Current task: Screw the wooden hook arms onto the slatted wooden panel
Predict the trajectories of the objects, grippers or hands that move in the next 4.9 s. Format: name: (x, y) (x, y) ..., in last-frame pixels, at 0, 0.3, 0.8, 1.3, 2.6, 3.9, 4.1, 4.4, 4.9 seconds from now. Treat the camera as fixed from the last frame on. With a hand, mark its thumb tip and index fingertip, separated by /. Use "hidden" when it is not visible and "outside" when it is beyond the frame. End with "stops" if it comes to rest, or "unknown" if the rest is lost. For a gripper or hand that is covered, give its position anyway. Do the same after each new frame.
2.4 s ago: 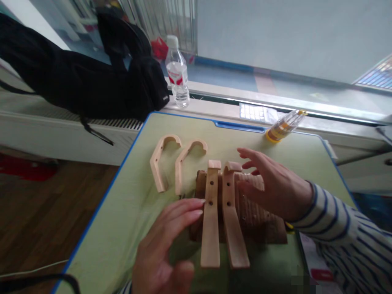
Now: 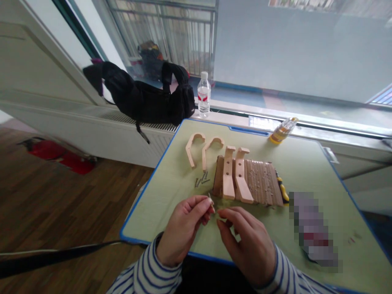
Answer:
dark metal screw: (211, 203) (223, 208) (237, 211) (273, 202) (243, 159) (238, 162) hidden hidden hidden
left hand: (213, 201)/(214, 207) (225, 208)/(225, 214) (239, 214)/(239, 224) (237, 197)/(237, 210) (236, 181)/(244, 169) stops
right hand: (224, 226)/(216, 216) (229, 227)/(225, 218) (243, 231)/(243, 222) (279, 210)/(278, 205) (249, 160)/(246, 160) (243, 165)/(241, 167) stops

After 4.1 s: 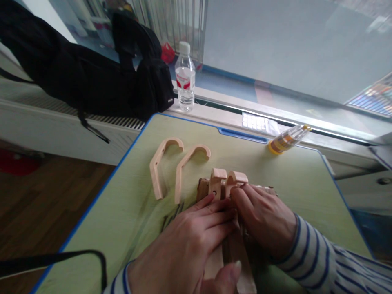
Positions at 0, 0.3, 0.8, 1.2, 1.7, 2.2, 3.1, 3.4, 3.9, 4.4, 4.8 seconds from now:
left hand: (237, 272)/(245, 225) (239, 270)/(248, 226) (238, 269)/(248, 224) (252, 284)/(252, 228) outside/(247, 223) (248, 292)/(250, 222) outside/(247, 224) outside/(248, 227) outside/(244, 224) outside/(248, 228) outside/(253, 229)
right hand: (239, 205)/(237, 212) (237, 205)/(235, 211) (236, 203)/(233, 208) (237, 205)/(234, 209) (237, 205)/(235, 208) (236, 204)/(232, 208) (241, 206)/(239, 210) (240, 206)/(235, 203) (273, 221)/(263, 202) (326, 246)/(316, 227) (322, 247)/(315, 234)

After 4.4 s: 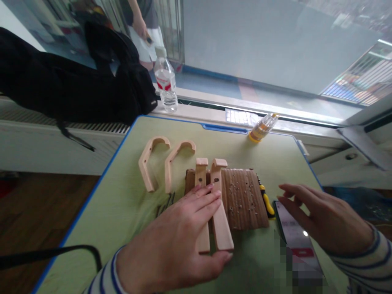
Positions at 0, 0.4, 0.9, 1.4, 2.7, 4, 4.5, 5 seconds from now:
yellow and black screwdriver: (266, 201) (266, 201) (266, 201) (266, 197) (304, 190) (257, 177) (242, 172) (240, 172)
left hand: (224, 257)/(225, 199) (229, 268)/(226, 197) (203, 226)/(203, 201) (176, 240)/(172, 211) (215, 196)/(212, 181) (216, 199)/(213, 175) stops
right hand: (286, 203)/(280, 192) (286, 207)/(284, 200) (297, 205)/(296, 209) (276, 217)/(281, 217) (324, 200)/(318, 188) (264, 183)/(264, 175) (243, 178)/(245, 170) (239, 178)/(241, 170)

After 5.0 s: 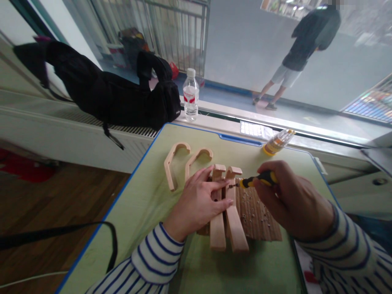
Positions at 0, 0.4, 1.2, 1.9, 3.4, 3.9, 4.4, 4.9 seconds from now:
yellow and black screwdriver: (257, 180) (256, 180) (254, 180) (249, 181) (251, 182) (250, 182) (247, 184) (249, 180)
right hand: (258, 185)/(260, 177) (257, 184)/(258, 176) (257, 182)/(254, 175) (253, 184)/(250, 183) (254, 185)/(253, 184) (253, 185)/(253, 184) (252, 189)/(252, 189) (249, 181)/(254, 184)

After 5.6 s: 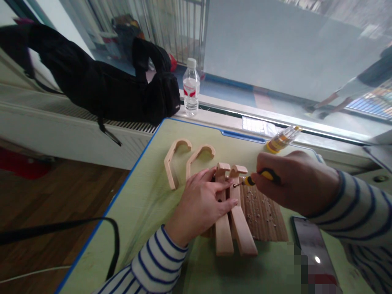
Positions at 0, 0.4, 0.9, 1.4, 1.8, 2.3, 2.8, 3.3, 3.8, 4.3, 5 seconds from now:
right hand: (257, 177)/(266, 179) (252, 175)/(262, 179) (252, 174)/(261, 178) (262, 182)/(259, 177) (258, 179)/(259, 178) (258, 176)/(260, 177) (252, 173)/(258, 175) (262, 181)/(255, 173) (260, 178)/(261, 179) (255, 174)/(262, 177) (262, 184)/(255, 171)

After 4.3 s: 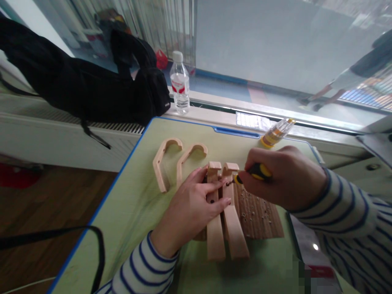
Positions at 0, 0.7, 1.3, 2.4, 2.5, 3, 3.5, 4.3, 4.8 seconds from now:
right hand: (243, 174)/(251, 176) (250, 185)/(243, 170) (249, 179)/(252, 171) (250, 183)/(244, 171) (249, 181)/(244, 170) (240, 177)/(245, 167) (242, 185)/(229, 166) (243, 177)/(243, 166) (241, 180)/(235, 158)

